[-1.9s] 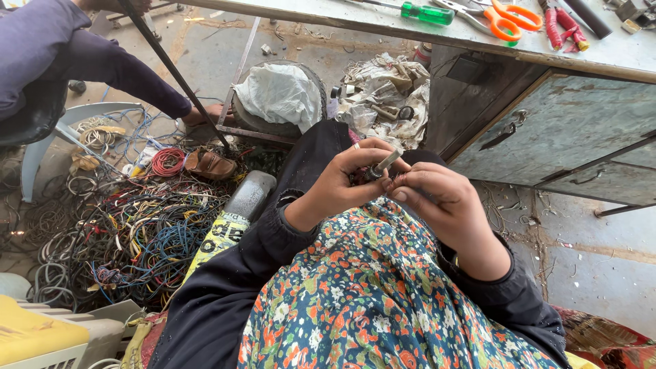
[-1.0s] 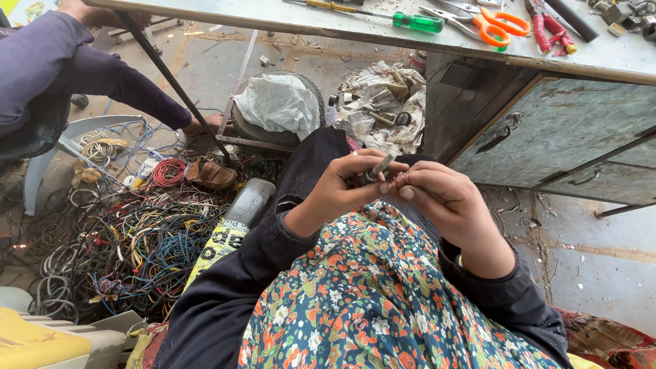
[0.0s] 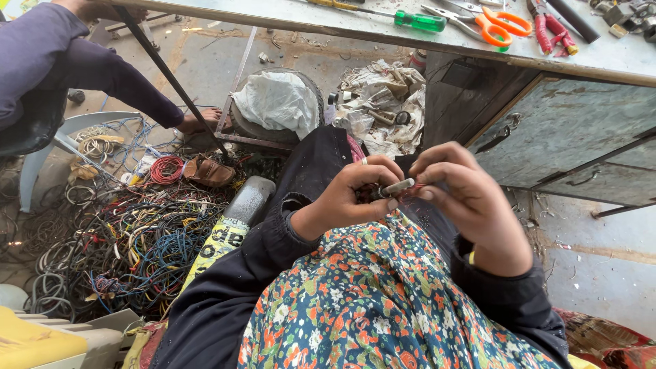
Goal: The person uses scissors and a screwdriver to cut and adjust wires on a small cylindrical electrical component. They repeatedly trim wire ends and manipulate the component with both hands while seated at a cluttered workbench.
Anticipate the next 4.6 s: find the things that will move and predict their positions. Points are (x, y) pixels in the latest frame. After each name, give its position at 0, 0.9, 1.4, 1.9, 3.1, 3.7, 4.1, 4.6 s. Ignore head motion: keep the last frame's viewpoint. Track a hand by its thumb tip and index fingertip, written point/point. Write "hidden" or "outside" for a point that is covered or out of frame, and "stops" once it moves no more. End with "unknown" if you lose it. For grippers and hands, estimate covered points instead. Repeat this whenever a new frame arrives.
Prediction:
small motor armature with metal shaft: (381, 192) (394, 170) (365, 135) (414, 167) (403, 129) (386, 122) (381, 109) (427, 166)
thin copper wire: (412, 191) hidden hidden (444, 182) hidden hidden (404, 178) hidden
left hand: (394, 208)/(400, 194) (410, 174)/(417, 168) (373, 121)/(383, 123) (419, 179)/(430, 158) (387, 123)/(414, 118) (398, 141)/(393, 109) (379, 121)/(380, 91) (418, 162)/(434, 153)
right hand: (419, 192)/(418, 183) (463, 166)/(465, 163) (395, 179)/(398, 176) (525, 137)/(501, 149) (475, 139)/(467, 144) (431, 169)/(430, 159) (414, 194)/(411, 186) (555, 137)/(534, 142)

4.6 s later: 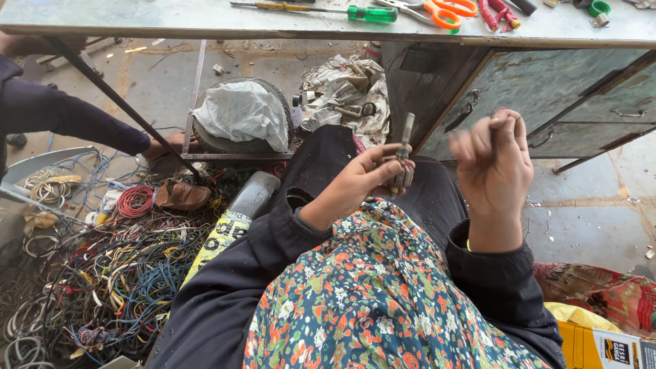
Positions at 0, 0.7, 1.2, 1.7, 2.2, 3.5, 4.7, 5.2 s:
small motor armature with metal shaft: (401, 164) (351, 124) (390, 161) (353, 139) (392, 157) (425, 173) (431, 174) (411, 138)
thin copper wire: hidden hidden hidden hidden hidden (459, 166) (498, 167) (439, 193)
left hand: (392, 162)/(405, 150) (341, 130)/(347, 107) (384, 157)/(391, 142) (370, 152)/(355, 129) (384, 161)/(397, 144) (418, 175)/(437, 164) (421, 182)/(445, 160) (411, 159)/(410, 124)
right hand: (514, 118)/(497, 126) (396, 172)/(395, 165) (498, 120)/(483, 124) (390, 174)/(383, 164) (468, 127)/(457, 128) (534, 144)/(517, 145) (581, 147)/(553, 159) (487, 201)/(472, 213)

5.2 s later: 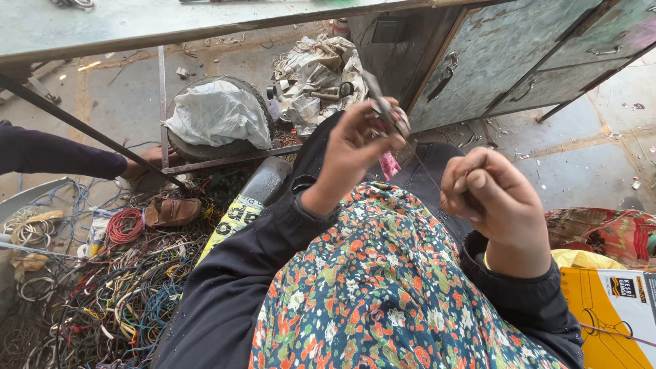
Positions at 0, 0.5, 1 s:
small motor armature with metal shaft: (390, 117) (406, 148) (378, 118)
thin copper wire: (427, 172) (453, 148) hidden
left hand: (392, 140)/(386, 103) (404, 173)/(417, 138) (361, 125)/(382, 103)
right hand: (478, 173)/(464, 188) (481, 121)/(475, 99) (437, 152)/(426, 140)

